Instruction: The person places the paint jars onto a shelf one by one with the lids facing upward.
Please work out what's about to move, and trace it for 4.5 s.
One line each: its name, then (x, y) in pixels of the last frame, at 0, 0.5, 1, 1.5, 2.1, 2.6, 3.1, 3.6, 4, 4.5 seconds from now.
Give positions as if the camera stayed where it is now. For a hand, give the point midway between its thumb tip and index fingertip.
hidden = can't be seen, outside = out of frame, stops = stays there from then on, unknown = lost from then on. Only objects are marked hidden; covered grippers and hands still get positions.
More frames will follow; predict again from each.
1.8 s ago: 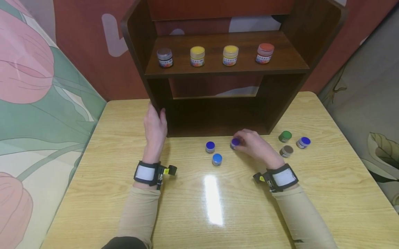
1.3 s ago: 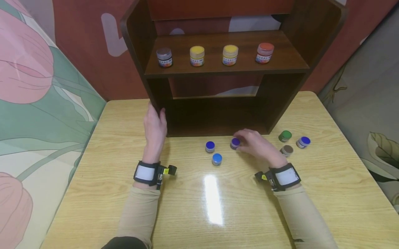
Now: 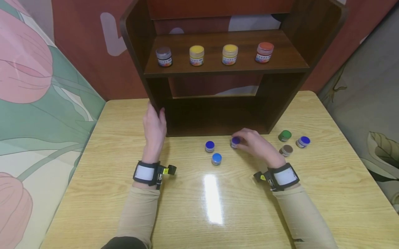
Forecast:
purple-lidded paint jar: (235, 142) (235, 142) (235, 143) (236, 141) (240, 138) (249, 130) (259, 119) (267, 109) (272, 104) (279, 95)
right hand: (235, 142) (235, 143) (234, 143) (235, 142) (240, 138) (249, 130) (259, 120) (267, 110) (272, 105) (280, 97)

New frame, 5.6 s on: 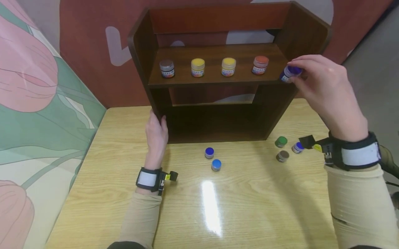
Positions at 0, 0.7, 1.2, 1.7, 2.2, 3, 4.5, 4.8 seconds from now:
purple-lidded paint jar: (291, 73) (289, 68) (289, 67) (289, 66) (289, 66) (289, 66) (292, 64) (292, 64)
right hand: (292, 72) (291, 65) (290, 64) (291, 62) (290, 63) (294, 61) (289, 59) (274, 70)

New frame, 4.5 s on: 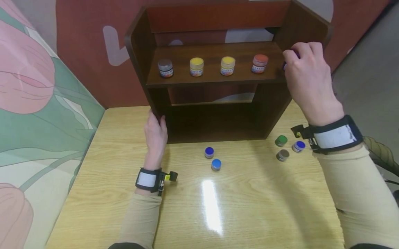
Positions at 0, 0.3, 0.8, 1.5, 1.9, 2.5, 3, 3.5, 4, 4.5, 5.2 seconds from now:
light-blue-lidded paint jar: (216, 165) (216, 165) (216, 165) (216, 165) (216, 165) (216, 165) (216, 165) (216, 164) (219, 162) (222, 158) (223, 157)
right hand: (288, 57) (274, 68) (256, 99) (238, 127) (229, 143) (217, 162) (214, 163) (214, 164) (216, 162) (221, 161) (223, 160)

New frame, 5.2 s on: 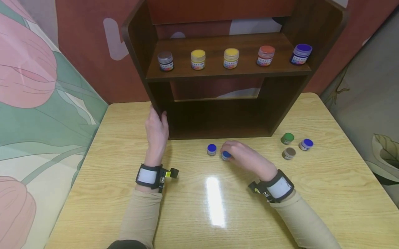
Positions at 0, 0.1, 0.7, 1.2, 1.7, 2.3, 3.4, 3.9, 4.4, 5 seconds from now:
light-blue-lidded paint jar: (226, 155) (226, 155) (226, 155) (226, 155) (230, 150) (236, 144) (246, 137) (249, 134) (252, 132) (254, 130)
right hand: (226, 157) (226, 157) (225, 156) (225, 156) (229, 152) (236, 145) (246, 137) (250, 134) (253, 131) (256, 129)

